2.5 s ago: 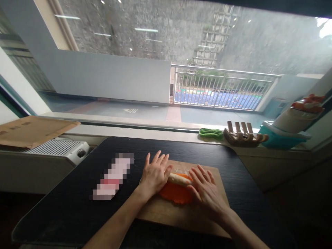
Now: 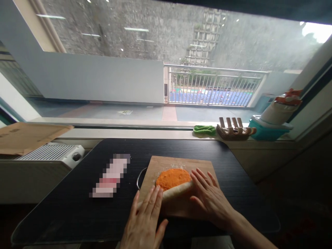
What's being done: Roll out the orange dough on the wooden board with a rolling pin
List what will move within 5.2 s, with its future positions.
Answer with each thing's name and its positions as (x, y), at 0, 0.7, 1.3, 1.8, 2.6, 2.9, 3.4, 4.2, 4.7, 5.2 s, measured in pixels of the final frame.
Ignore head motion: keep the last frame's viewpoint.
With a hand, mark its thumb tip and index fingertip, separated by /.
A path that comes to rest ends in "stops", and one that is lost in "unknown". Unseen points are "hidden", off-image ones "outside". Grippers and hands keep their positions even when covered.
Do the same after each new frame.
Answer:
wooden rolling pin: (174, 192) (173, 185) (170, 180) (171, 181) (177, 178) (175, 184) (175, 182) (175, 183) (172, 183) (171, 182)
left hand: (164, 215)/(164, 190) (166, 202)/(164, 179) (166, 189)/(162, 169) (165, 189)/(161, 168) (166, 167)/(163, 156) (166, 166)/(163, 156) (167, 166)/(164, 156) (167, 167)/(163, 157) (163, 169)/(162, 158) (161, 170)/(160, 160)
right hand: (190, 196)/(189, 174) (189, 188)/(188, 169) (186, 177)/(187, 163) (187, 178)/(187, 164) (188, 189)/(189, 171) (187, 198)/(186, 177) (186, 200)/(186, 178) (186, 204)/(185, 181) (182, 214)/(183, 187) (179, 214)/(181, 188)

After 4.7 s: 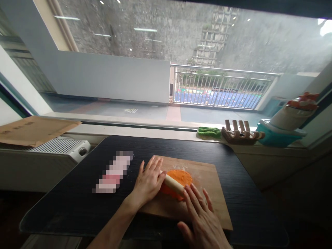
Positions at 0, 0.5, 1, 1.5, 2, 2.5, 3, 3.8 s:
wooden rolling pin: (174, 185) (173, 184) (173, 186) (173, 185) (175, 180) (175, 178) (176, 177) (178, 177)
left hand: (166, 170)/(165, 159) (163, 171)/(162, 160) (165, 170)/(164, 160) (164, 171)/(163, 158) (171, 163)/(169, 155) (171, 163)/(169, 154) stops
right hand: (182, 217)/(185, 190) (180, 218)/(183, 191) (178, 223)/(182, 195) (177, 221)/(182, 193) (182, 210)/(185, 186) (182, 209)/(185, 185) (181, 207)/(185, 183) (181, 202)/(188, 180)

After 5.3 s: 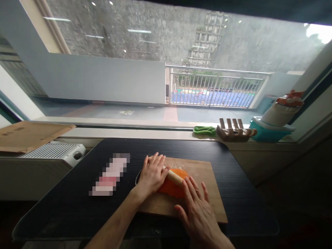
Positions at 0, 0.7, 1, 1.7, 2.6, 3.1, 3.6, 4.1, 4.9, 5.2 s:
left hand: (169, 165)/(166, 156) (166, 167)/(164, 156) (165, 176)/(163, 163) (164, 171)/(162, 159) (156, 171)/(158, 170) (158, 168)/(159, 170) (162, 164)/(162, 159) (163, 165)/(162, 158) stops
right hand: (180, 200)/(183, 178) (181, 183)/(185, 168) (179, 189)/(184, 171) (181, 181)/(185, 166) (199, 177)/(194, 172) (192, 173)/(189, 170) (189, 169)/(187, 166) (189, 169)/(187, 167) (186, 166)/(186, 162) (185, 170)/(185, 164)

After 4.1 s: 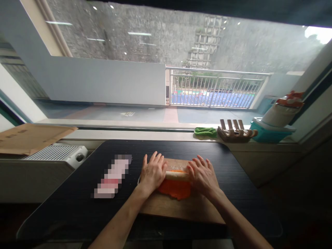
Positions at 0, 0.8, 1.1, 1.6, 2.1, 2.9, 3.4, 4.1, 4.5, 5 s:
wooden rolling pin: (176, 176) (177, 173) (175, 174) (176, 173) (176, 173) (175, 175) (177, 178) (174, 181) (172, 185) (171, 183)
right hand: (191, 170)/(189, 168) (188, 168)/(188, 163) (187, 172)/(187, 165) (188, 168)/(187, 162) (187, 169)/(187, 162) (186, 174)/(188, 163) (185, 188)/(190, 172) (180, 212)/(185, 188) (176, 220)/(182, 193) (174, 217)/(181, 190)

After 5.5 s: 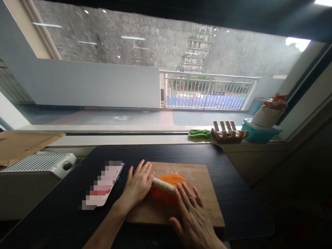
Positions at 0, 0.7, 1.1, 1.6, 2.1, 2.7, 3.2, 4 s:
wooden rolling pin: (164, 187) (166, 188) (167, 187) (167, 187) (168, 182) (168, 180) (168, 185) (167, 180)
left hand: (153, 171)/(154, 164) (155, 174)/(155, 165) (157, 173)/(156, 164) (157, 175)/(155, 165) (157, 175)/(155, 166) (158, 172)/(156, 163) (157, 179)/(156, 168) (157, 176)/(155, 166)
right hand: (171, 216)/(175, 189) (175, 202)/(179, 179) (177, 198)/(180, 177) (176, 195)/(180, 175) (177, 187)/(181, 171) (177, 182)/(181, 169) (177, 191)/(180, 173) (177, 183)/(181, 169)

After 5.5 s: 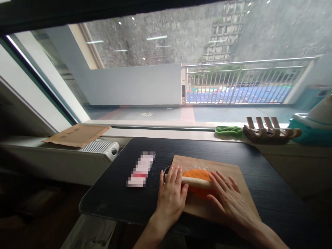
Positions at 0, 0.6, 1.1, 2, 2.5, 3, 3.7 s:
wooden rolling pin: (194, 183) (194, 180) (194, 179) (202, 175) (209, 177) (210, 179) (197, 178)
left hand: (185, 179)/(183, 164) (184, 185)/(182, 167) (186, 184)/(183, 166) (197, 159)/(192, 150) (205, 155)/(199, 149) (210, 155)/(204, 149) (196, 160)/(196, 155)
right hand: (207, 190)/(206, 171) (208, 194)/(208, 173) (207, 192)/(209, 172) (208, 199)/(213, 178) (211, 195)/(216, 175) (211, 197)/(221, 177) (194, 218)/(203, 191)

